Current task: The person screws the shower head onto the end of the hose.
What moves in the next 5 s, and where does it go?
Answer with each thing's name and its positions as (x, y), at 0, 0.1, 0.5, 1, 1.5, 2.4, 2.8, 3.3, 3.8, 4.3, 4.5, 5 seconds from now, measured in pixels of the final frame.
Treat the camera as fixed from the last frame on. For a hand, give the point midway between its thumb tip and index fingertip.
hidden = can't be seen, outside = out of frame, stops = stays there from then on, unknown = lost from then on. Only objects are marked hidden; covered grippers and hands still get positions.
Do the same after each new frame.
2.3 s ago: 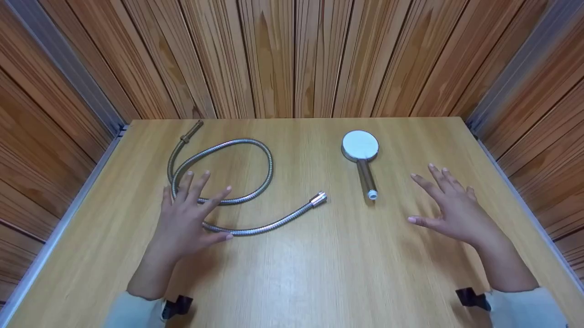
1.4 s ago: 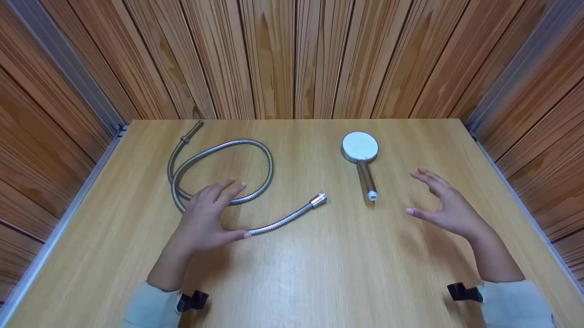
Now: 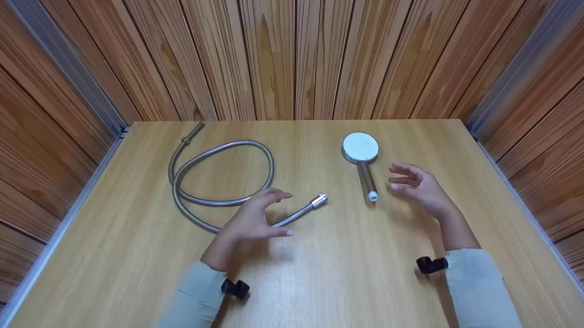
chrome handheld shower head: (362, 162) (362, 162) (362, 162) (362, 162) (363, 163) (376, 152) (377, 151) (386, 145) (403, 138) (404, 133) (402, 136) (394, 139)
left hand: (297, 214) (301, 212) (310, 209) (320, 203) (318, 208) (318, 202) (321, 198) (324, 193) (325, 189) (331, 184) stops
right hand: (396, 175) (393, 175) (382, 176) (376, 176) (373, 179) (373, 177) (373, 175) (381, 165) (393, 153) (391, 145) (391, 148) (382, 151)

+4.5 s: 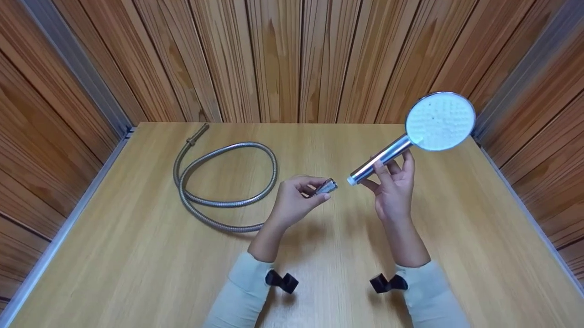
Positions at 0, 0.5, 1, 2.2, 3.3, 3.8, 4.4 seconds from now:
chrome handheld shower head: (406, 140) (398, 143) (395, 144) (392, 144) stops
right hand: (395, 152) (386, 154) (383, 156) (379, 158) stops

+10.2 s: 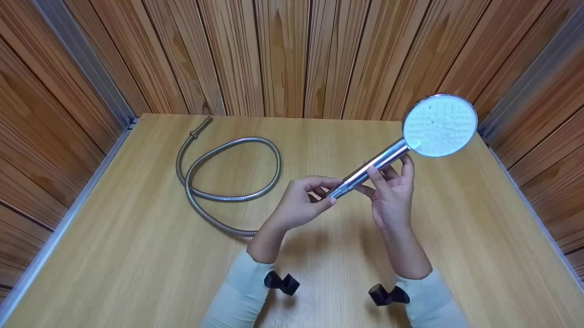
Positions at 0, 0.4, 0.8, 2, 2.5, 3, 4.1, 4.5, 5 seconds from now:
chrome handheld shower head: (404, 145) (403, 145) (403, 144) (401, 146) (399, 146) (403, 148) (414, 154) (424, 157) (419, 161)
left hand: (344, 192) (344, 193) (342, 191) (341, 195) (341, 194) (342, 192) (321, 203) (306, 212) (302, 214)
right hand: (388, 157) (388, 157) (388, 157) (386, 158) (383, 160) (387, 159) (403, 162) (413, 164) (409, 168)

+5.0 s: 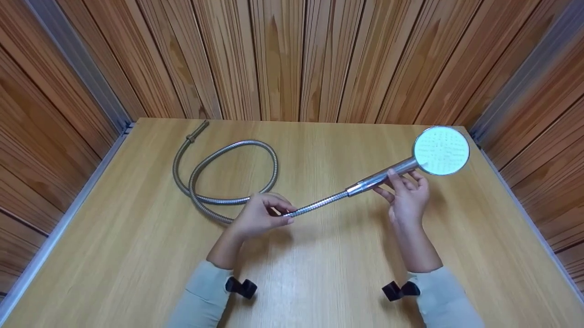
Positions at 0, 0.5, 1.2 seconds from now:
chrome handheld shower head: (412, 163) (398, 171) (388, 183)
right hand: (403, 170) (393, 179) (389, 185)

